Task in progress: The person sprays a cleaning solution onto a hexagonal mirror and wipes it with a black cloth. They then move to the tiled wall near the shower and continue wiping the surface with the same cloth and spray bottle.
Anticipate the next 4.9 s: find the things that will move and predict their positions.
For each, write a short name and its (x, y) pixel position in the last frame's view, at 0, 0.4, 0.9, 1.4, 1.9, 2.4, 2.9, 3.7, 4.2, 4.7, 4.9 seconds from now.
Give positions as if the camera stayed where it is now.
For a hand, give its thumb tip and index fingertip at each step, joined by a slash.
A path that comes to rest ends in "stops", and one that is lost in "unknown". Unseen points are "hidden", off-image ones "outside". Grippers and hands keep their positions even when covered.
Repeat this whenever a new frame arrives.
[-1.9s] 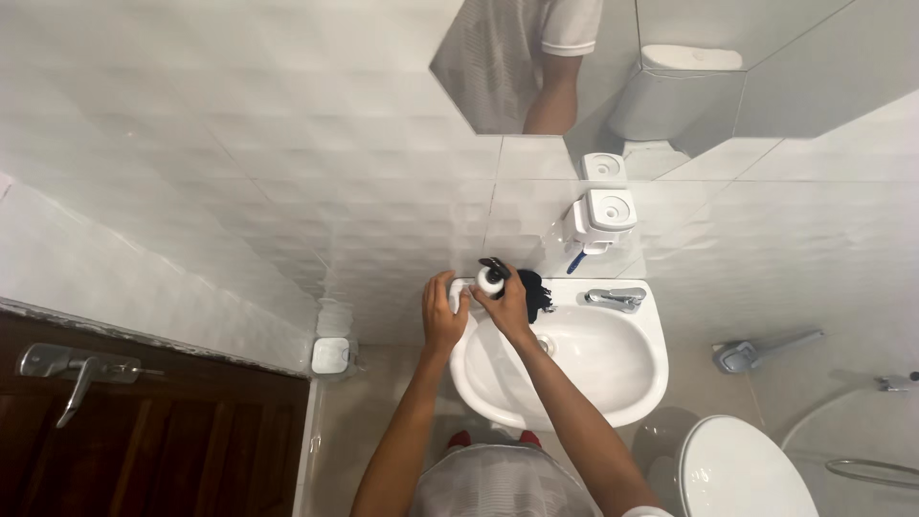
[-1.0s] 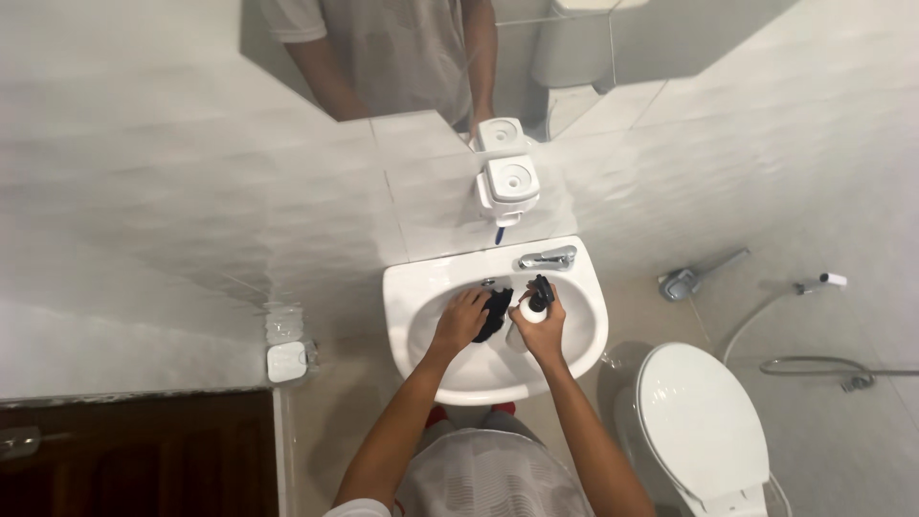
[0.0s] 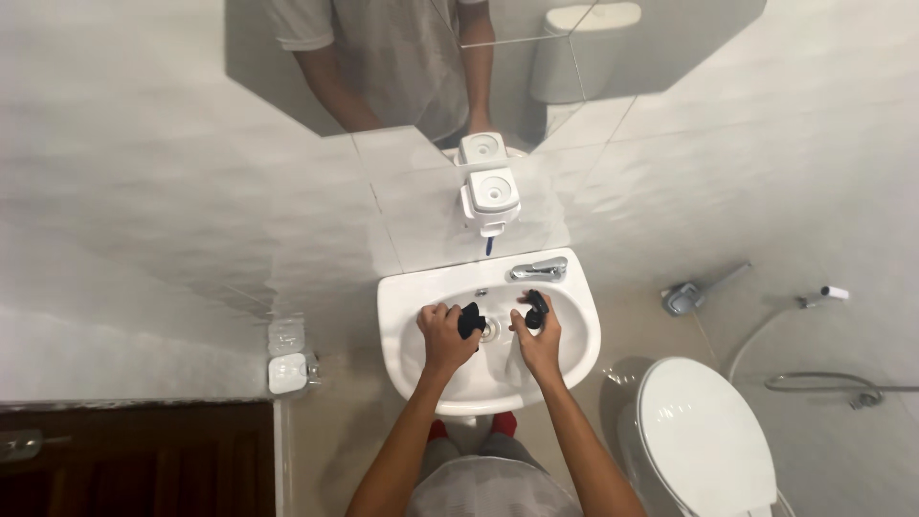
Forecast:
white spray bottle with black trigger: (528, 327) (521, 327) (538, 331) (544, 294) (526, 289) (478, 278) (434, 262) (632, 284) (540, 236) (474, 205) (432, 169)
black cloth: (470, 322) (466, 316) (475, 301) (439, 291) (415, 305) (362, 323) (329, 341) (505, 335) (430, 304) (329, 305) (259, 293)
left hand: (475, 329)/(461, 312) (469, 320)/(461, 296) (488, 306)/(454, 271) (453, 282)/(430, 273) (425, 287)/(425, 274) (392, 299)/(357, 287) (361, 308)/(333, 300) (516, 313)/(497, 299) (458, 274)/(432, 263) (379, 253)/(339, 252) (333, 230)/(282, 232)
right hand: (513, 311)/(524, 292) (510, 318)/(513, 301) (529, 303)/(535, 286) (535, 245)/(538, 241) (517, 232)/(519, 238) (451, 224)/(457, 225) (406, 199)/(413, 208) (643, 212)/(643, 232) (517, 164)/(531, 169) (432, 106)/(446, 116) (367, 50)/(394, 64)

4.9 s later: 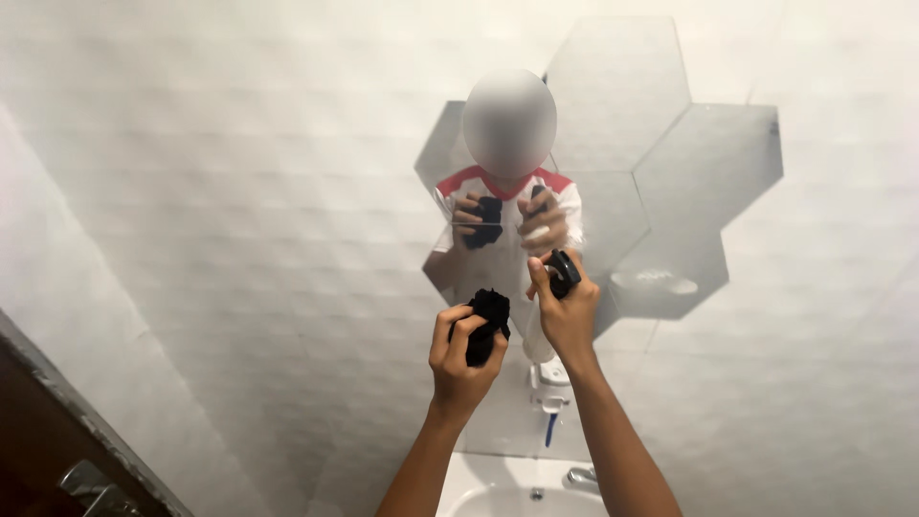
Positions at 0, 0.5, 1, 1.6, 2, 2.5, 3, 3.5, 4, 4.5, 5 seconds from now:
white spray bottle with black trigger: (549, 307) (531, 276) (606, 245) (651, 259) (682, 288) (671, 343) (617, 400) (595, 417) (593, 428) (606, 408) (643, 376)
black cloth: (485, 325) (460, 307) (526, 271) (565, 264) (594, 292) (590, 328) (552, 390) (535, 395) (532, 355) (542, 326) (552, 310)
left hand: (498, 329)/(483, 320) (475, 309)/(459, 307) (544, 280)/(530, 269) (580, 275)/(567, 262) (607, 306)/(596, 290) (602, 338)/(592, 322) (557, 388)/(556, 371) (541, 407)/(520, 366) (542, 371)/(529, 336) (549, 343)/(536, 311) (554, 331)/(550, 299)
right hand: (532, 259)/(538, 267) (510, 223)/(517, 233) (594, 189)/(598, 203) (654, 198)/(656, 212) (688, 230)/(688, 253) (659, 294)/(662, 304) (602, 355)/(606, 364) (587, 368)/(590, 379) (592, 380)/(597, 389) (605, 365)/(608, 373) (631, 339)/(635, 345)

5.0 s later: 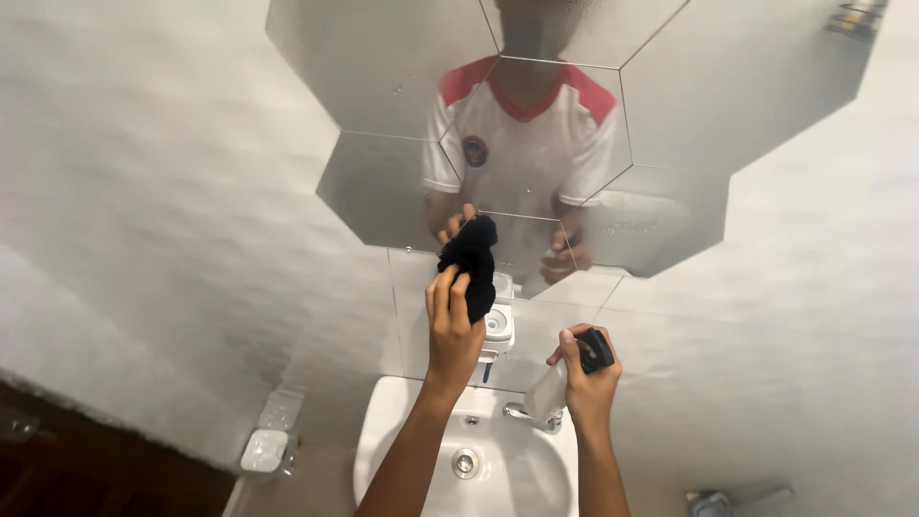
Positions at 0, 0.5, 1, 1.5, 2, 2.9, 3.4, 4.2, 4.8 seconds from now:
white spray bottle with black trigger: (566, 378) (576, 366) (572, 362) (569, 362) (552, 355) (576, 370) (576, 376) (560, 368) (569, 373)
black cloth: (472, 284) (469, 283) (469, 277) (464, 273) (483, 275) (521, 292) (491, 274) (527, 278) (523, 276)
left hand: (473, 307)/(469, 274) (477, 301)/(462, 279) (473, 294)/(464, 278) (471, 283)/(456, 270) (486, 295)/(477, 275) (506, 311)/(524, 285) (488, 301)/(491, 266) (514, 303)/(529, 272) (515, 299)/(526, 267)
right hand: (563, 331)/(566, 335) (578, 324)/(578, 327) (575, 320)/(576, 323) (574, 321)/(575, 324) (547, 315)/(549, 318) (577, 326)/(578, 331) (579, 331)/(581, 335) (562, 327)/(563, 330) (572, 330)/(575, 334)

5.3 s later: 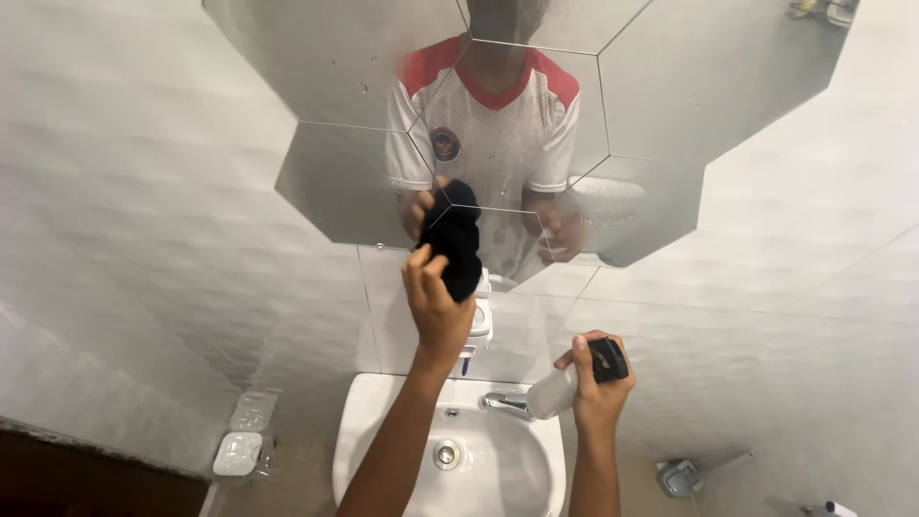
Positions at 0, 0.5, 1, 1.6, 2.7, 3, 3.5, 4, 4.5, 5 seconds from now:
white spray bottle with black trigger: (572, 383) (559, 377) (551, 378) (563, 380) (578, 388) (583, 395) (576, 393) (562, 391) (528, 388) (523, 393)
black cloth: (455, 261) (480, 241) (502, 246) (486, 244) (530, 259) (509, 276) (492, 261) (475, 251) (469, 244) (463, 240)
left hand: (464, 279)/(447, 258) (485, 260)/(473, 237) (518, 264)/(501, 243) (498, 258)/(483, 238) (520, 287)/(540, 254) (500, 300)/(522, 264) (484, 278)/(502, 256) (464, 266)/(481, 247) (463, 266)/(473, 241) (459, 264)/(469, 240)
right hand: (577, 337)/(579, 339) (560, 333)/(562, 336) (550, 334)/(551, 337) (565, 337)/(566, 341) (584, 346)/(585, 349) (587, 352)/(586, 356) (581, 350)/(582, 353) (563, 349)/(564, 352) (523, 350)/(525, 350) (517, 354)/(517, 355)

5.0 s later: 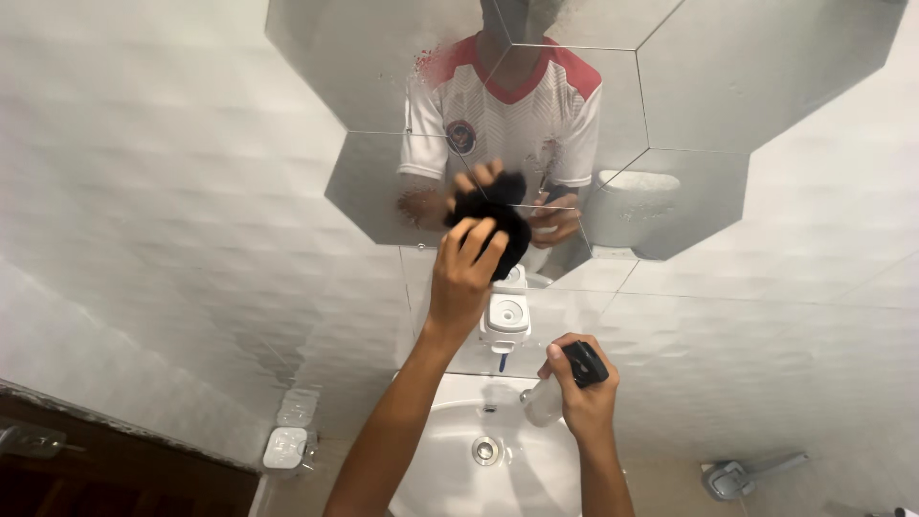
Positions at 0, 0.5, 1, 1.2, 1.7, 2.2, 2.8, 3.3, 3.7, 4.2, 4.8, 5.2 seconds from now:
white spray bottle with black trigger: (560, 386) (542, 392) (506, 399) (476, 401) (452, 397) (460, 397) (473, 402) (460, 396) (448, 373) (446, 380) stops
black cloth: (495, 240) (469, 264) (377, 258) (443, 260) (381, 241) (397, 224) (369, 219) (433, 230) (411, 210) (387, 152) (319, 183) (342, 212)
left hand: (492, 263)/(502, 239) (477, 281)/(474, 267) (394, 261)/(379, 261) (441, 273)/(441, 264) (405, 254)/(393, 233) (422, 241)/(412, 237) (399, 230)/(385, 228) (463, 247)/(459, 237) (443, 231)/(438, 224) (434, 178)/(419, 166) (352, 179)/(339, 179) (374, 215)/(361, 217)
right hand: (552, 349)/(552, 350) (535, 352)/(535, 354) (508, 359)/(511, 360) (477, 363)/(479, 363) (452, 359)/(455, 361) (461, 360)/(463, 360) (474, 363)/(477, 363) (456, 353)/(458, 355) (449, 322)/(454, 323) (447, 330)/(452, 330) (449, 335)/(453, 335) (451, 337)/(454, 338)

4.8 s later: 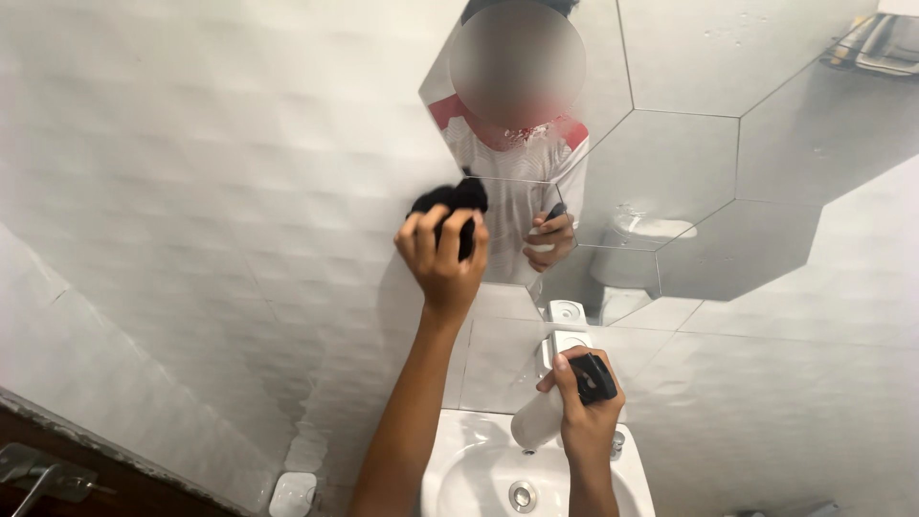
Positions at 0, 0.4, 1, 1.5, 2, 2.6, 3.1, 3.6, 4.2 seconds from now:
white spray bottle with black trigger: (559, 404) (560, 407) (554, 409) (560, 419) (557, 423) (564, 428) (552, 424) (547, 418) (611, 440)
black cloth: (448, 220) (457, 245) (487, 252) (504, 277) (529, 231) (526, 258) (470, 224) (499, 209) (574, 253)
left hand: (475, 217)/(469, 216) (484, 248)/(476, 250) (516, 257)/(511, 255) (531, 283)/(530, 279) (558, 249)/(560, 239) (556, 276)/(559, 265) (496, 234)/(488, 230) (535, 219)/(528, 209) (604, 281)/(608, 270)
right hand: (557, 359)/(559, 360) (559, 361)/(559, 363) (550, 366)/(552, 366) (557, 374)/(558, 376) (554, 378)/(554, 381) (563, 383)/(563, 386) (548, 378)/(548, 381) (541, 375)/(540, 378) (613, 399)/(611, 399)

